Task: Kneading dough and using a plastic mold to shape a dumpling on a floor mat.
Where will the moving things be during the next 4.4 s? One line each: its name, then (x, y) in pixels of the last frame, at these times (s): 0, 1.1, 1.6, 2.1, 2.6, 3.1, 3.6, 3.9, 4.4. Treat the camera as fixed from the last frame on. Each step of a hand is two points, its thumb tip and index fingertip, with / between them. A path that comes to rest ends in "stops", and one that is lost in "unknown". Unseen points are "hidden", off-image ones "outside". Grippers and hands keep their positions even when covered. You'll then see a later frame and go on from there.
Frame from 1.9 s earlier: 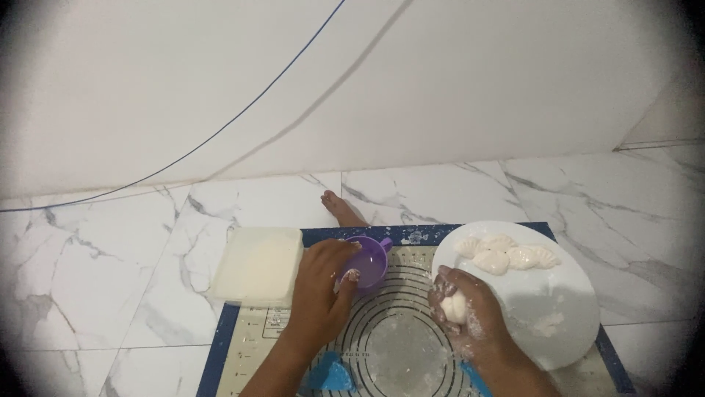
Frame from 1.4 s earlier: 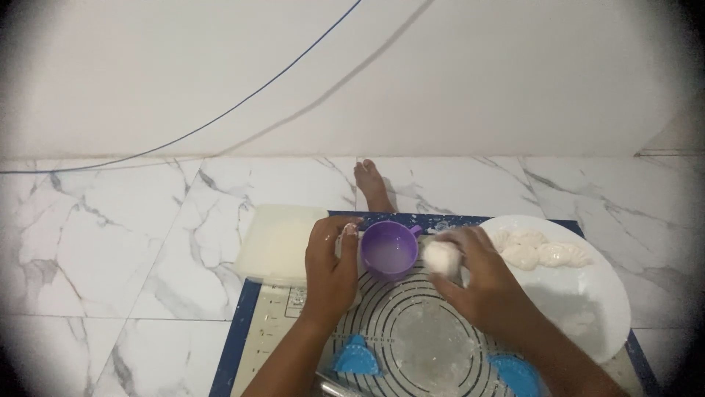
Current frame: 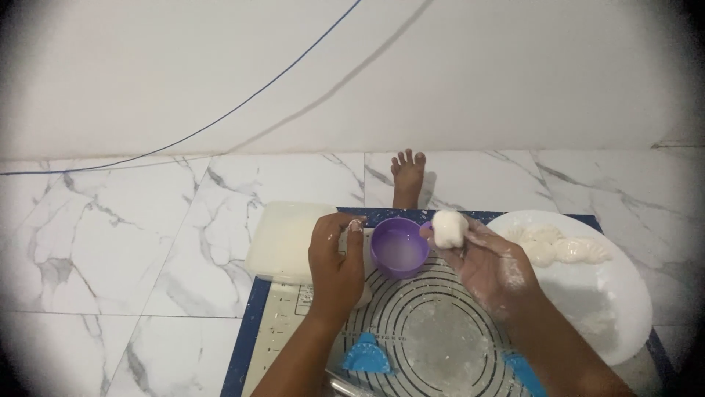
large white dough ball: (449, 229) (477, 250) (496, 277) (491, 253) (501, 268) (497, 273) (473, 268) (493, 278) (492, 261)
right hand: (471, 232)/(454, 213) (492, 235)/(466, 224) (491, 236)/(491, 260) (499, 230)/(480, 224) (505, 228)/(503, 248) (496, 230)/(497, 256) (479, 241)/(454, 235) (492, 235)/(493, 261) (504, 225)/(488, 232)

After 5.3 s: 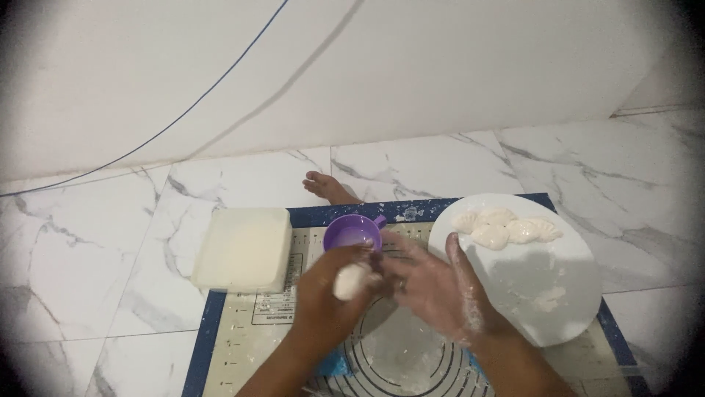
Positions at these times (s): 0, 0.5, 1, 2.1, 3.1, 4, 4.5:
large white dough ball: (351, 281) (300, 278) (300, 285) (301, 271) (302, 262) (303, 260) (300, 271)
left hand: (379, 279)/(369, 252) (275, 228)/(298, 268) (287, 230)/(297, 272) (293, 227)/(300, 259) (292, 222)/(305, 246) (295, 229)/(312, 232) (287, 221)/(300, 256)
right hand: (458, 231)/(381, 229) (471, 222)/(420, 224) (480, 215)/(437, 223) (450, 226)/(430, 234) (451, 224)/(425, 226) (446, 227)/(424, 228) (445, 226)/(425, 229)

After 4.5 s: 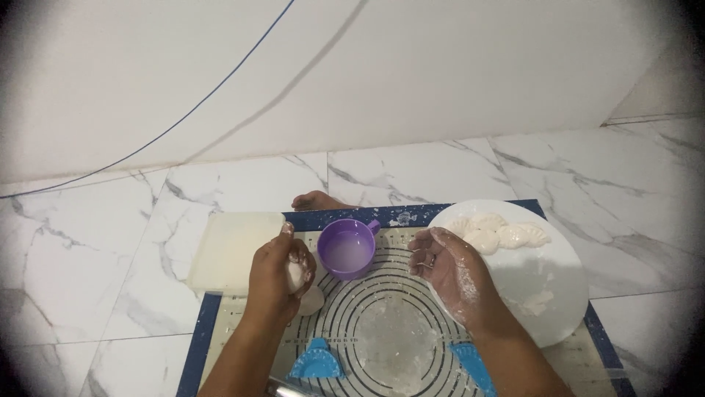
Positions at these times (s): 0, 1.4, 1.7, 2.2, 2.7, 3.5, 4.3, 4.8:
large white dough ball: (295, 273) (308, 242) (296, 258) (295, 275) (301, 255) (309, 249) (293, 276) (295, 250)
left hand: (284, 224)/(296, 259) (299, 237)/(305, 212) (283, 231)/(298, 219) (288, 232)/(295, 258) (293, 237)/(302, 223) (292, 238)/(310, 218) (279, 227)/(293, 262) (285, 231)/(302, 216)

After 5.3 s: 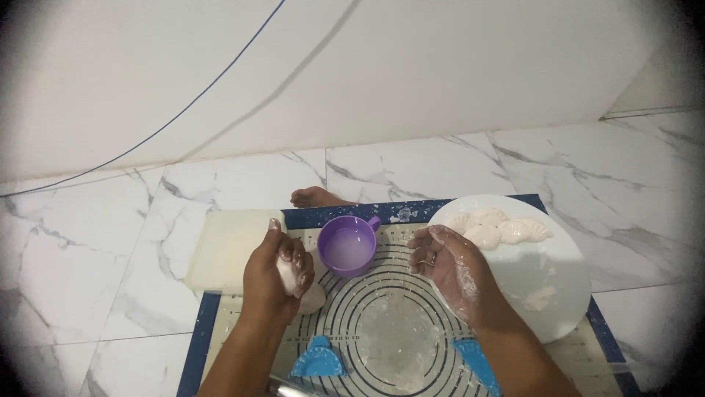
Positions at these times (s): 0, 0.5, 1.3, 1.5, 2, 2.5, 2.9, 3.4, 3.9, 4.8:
large white dough ball: (290, 273) (299, 245) (290, 257) (301, 244) (292, 272) (308, 242) (293, 264) (295, 269) (289, 271) (296, 263)
left hand: (266, 220)/(282, 256) (283, 228)/(298, 217) (256, 226)/(292, 239) (300, 241)/(298, 206) (272, 224)/(291, 255) (298, 238)/(299, 216) (280, 229)/(295, 230) (280, 231)/(300, 243) (261, 224)/(288, 245) (279, 231)/(296, 233)

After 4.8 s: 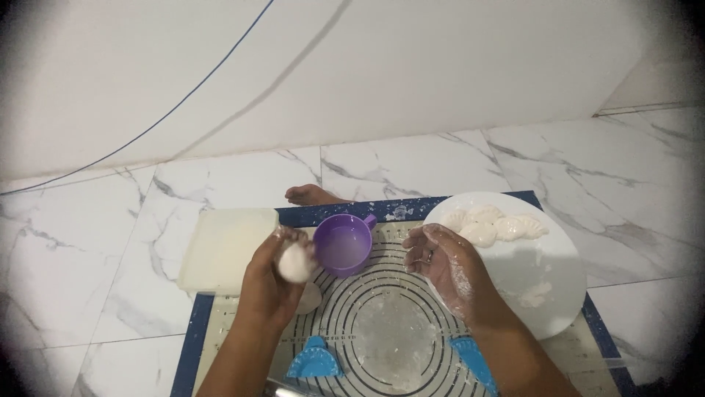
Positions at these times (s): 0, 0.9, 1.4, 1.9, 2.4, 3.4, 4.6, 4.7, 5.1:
large white dough ball: (294, 262) (354, 264) (379, 267) (385, 275) (387, 277) (415, 244) (403, 260) (402, 259) (385, 261)
left hand: (276, 231)/(294, 232) (358, 281)/(349, 244) (370, 290)/(363, 254) (372, 297)/(370, 265) (372, 296)/(373, 265) (304, 295)/(316, 278) (380, 290)/(367, 255) (381, 294)/(370, 252) (372, 286)/(369, 254)
right hand: (435, 228)/(411, 230) (370, 312)/(379, 249) (389, 289)/(387, 247) (386, 296)/(383, 260) (396, 297)/(386, 265) (423, 252)/(409, 220) (405, 270)/(393, 249) (405, 267)/(394, 244) (390, 281)/(380, 246)

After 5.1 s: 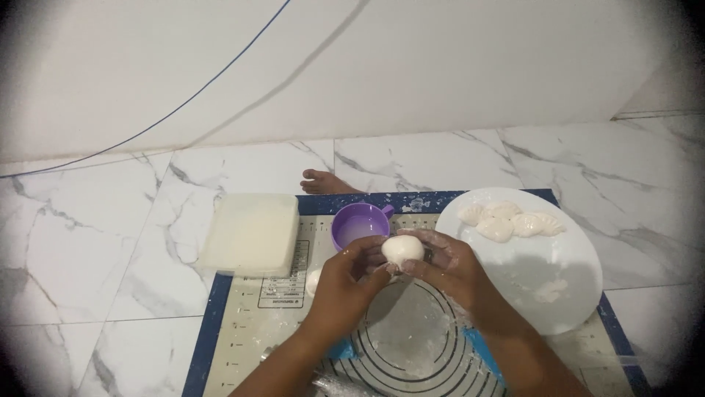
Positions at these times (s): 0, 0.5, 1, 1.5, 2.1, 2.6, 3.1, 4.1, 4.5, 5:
large white dough ball: (402, 251) (391, 261) (392, 263) (393, 261) (398, 268) stops
left hand: (390, 275)/(386, 244) (382, 276)/(384, 251) (388, 281)/(387, 250) (389, 281)/(370, 226) (388, 275)/(392, 254) (393, 276)/(397, 252) (392, 278)/(378, 229) (398, 287)/(398, 260) (394, 286)/(387, 249) (396, 284)/(385, 241)
right hand: (408, 270)/(398, 237) (405, 275)/(398, 252) (404, 271)/(397, 252) (407, 268)/(397, 253) (408, 273)/(401, 259) (409, 267)/(402, 258) (404, 270)/(399, 265) (417, 270)/(409, 263) stops

